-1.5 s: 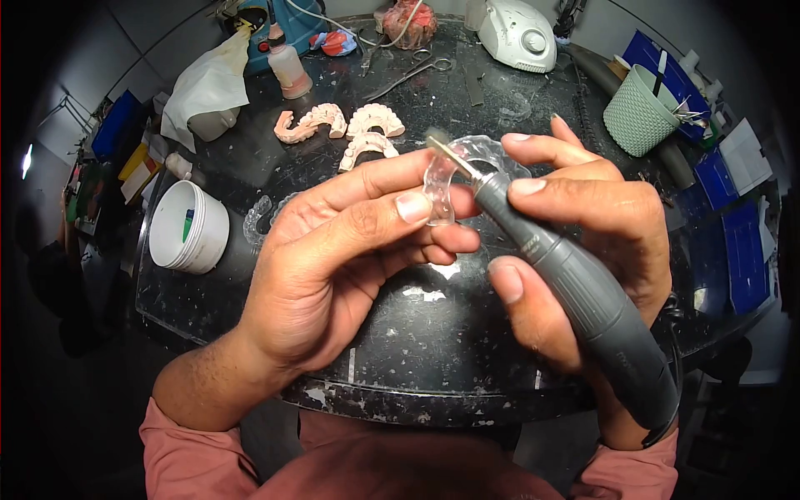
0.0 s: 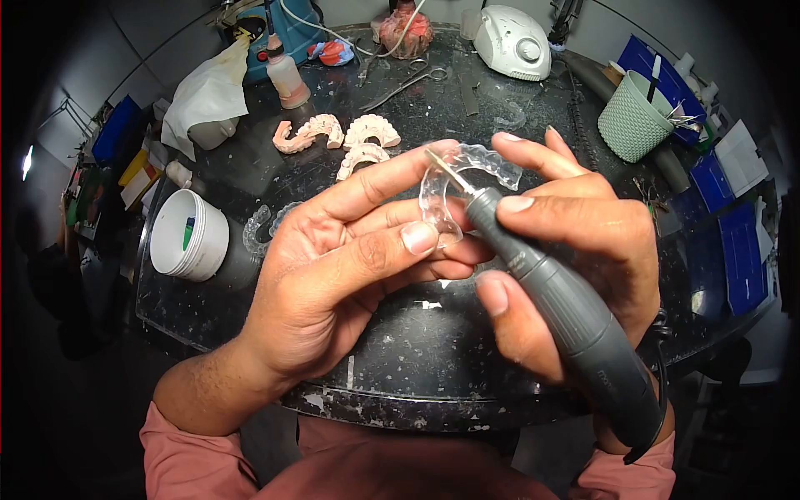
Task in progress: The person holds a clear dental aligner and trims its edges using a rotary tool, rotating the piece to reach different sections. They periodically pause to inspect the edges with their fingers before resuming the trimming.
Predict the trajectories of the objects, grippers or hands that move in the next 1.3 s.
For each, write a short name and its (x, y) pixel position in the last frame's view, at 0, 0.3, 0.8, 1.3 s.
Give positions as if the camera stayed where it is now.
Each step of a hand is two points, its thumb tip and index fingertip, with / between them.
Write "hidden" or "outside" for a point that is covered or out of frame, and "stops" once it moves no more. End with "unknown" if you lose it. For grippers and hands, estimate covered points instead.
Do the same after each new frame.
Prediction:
dark gray rotary tool: (562, 297) (571, 296) (571, 309) (578, 305)
left hand: (418, 229)/(431, 151) (423, 234)/(432, 150) (430, 238)/(428, 148) (433, 242)/(427, 149)
right hand: (487, 283)/(524, 208) (490, 281)/(533, 206) (497, 292)/(537, 218) (496, 298)/(537, 216)

